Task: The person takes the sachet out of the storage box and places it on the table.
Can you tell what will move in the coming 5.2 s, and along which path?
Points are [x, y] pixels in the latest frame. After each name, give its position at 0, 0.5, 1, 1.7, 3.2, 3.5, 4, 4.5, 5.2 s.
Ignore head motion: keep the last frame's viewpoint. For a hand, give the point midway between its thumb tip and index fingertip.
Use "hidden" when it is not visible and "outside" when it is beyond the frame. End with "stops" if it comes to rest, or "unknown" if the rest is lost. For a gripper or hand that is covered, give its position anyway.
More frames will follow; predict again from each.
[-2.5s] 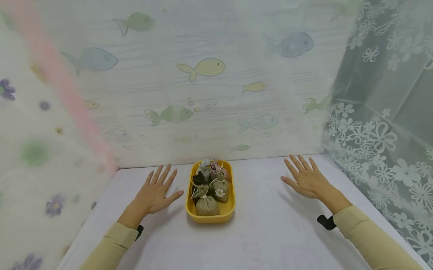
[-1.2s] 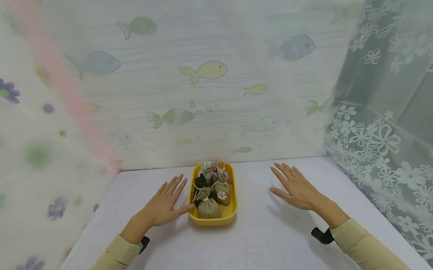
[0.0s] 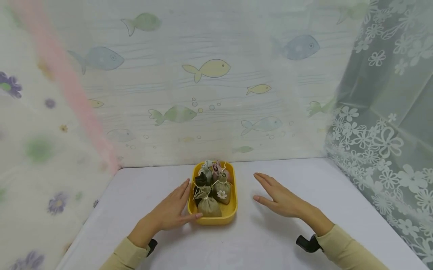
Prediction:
plain beige drawstring sachet: [209, 205] [209, 205] [209, 205] [209, 205] [209, 205] [211, 199] [219, 194] [229, 189] [254, 180]
right hand: [252, 185] [242, 187] [228, 189] [215, 197] [210, 200] [213, 194] [221, 186] [232, 182] [255, 173]

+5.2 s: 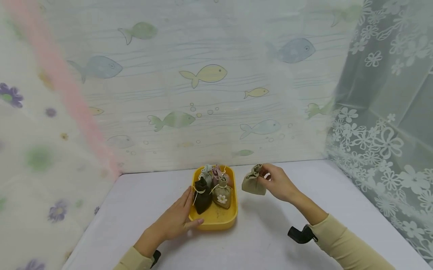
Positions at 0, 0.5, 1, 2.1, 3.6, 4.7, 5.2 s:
plain beige drawstring sachet: [254, 183] [269, 175] [277, 171] [278, 174] [281, 174] stops
right hand: [254, 176] [269, 169] [277, 164] [279, 169] [284, 175] [252, 185] [234, 186]

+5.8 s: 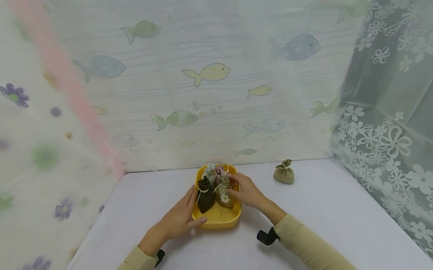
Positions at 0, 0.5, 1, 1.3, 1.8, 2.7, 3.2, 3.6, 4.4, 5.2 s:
beige sachet with white flower: [224, 194] [223, 195] [224, 197] [224, 194] [229, 185] [252, 175] [255, 169] [256, 170] stops
right hand: [224, 184] [220, 187] [222, 187] [222, 184] [226, 175] [251, 166] [256, 161] [257, 163] [258, 167] [250, 176]

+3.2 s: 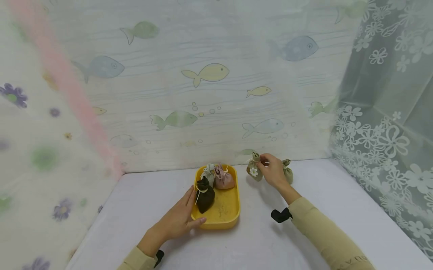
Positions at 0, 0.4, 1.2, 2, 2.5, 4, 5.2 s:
right hand: [255, 161] [256, 163] [257, 167] [249, 176] [237, 183] [203, 188] [204, 190]

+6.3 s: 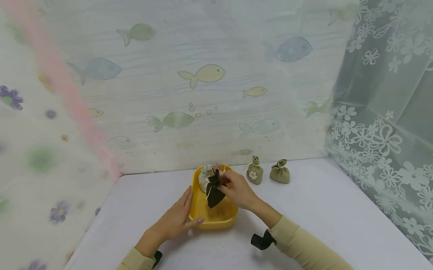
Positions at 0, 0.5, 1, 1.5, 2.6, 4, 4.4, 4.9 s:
dark brown drawstring sachet: [214, 192] [226, 188] [245, 181] [252, 184] [253, 189] [252, 185] stops
right hand: [216, 184] [228, 181] [247, 176] [255, 180] [257, 184] [225, 175] [221, 174] [220, 176]

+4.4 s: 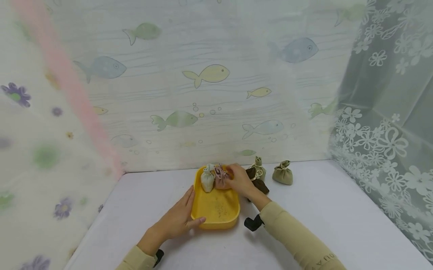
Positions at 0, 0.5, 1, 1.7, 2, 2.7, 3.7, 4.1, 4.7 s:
pink drawstring sachet: [222, 180] [221, 180] [221, 181] [224, 176] [228, 178] [254, 182] [278, 188] [279, 188] [282, 188]
right hand: [223, 174] [222, 176] [220, 175] [223, 170] [228, 171] [254, 176] [279, 180] stops

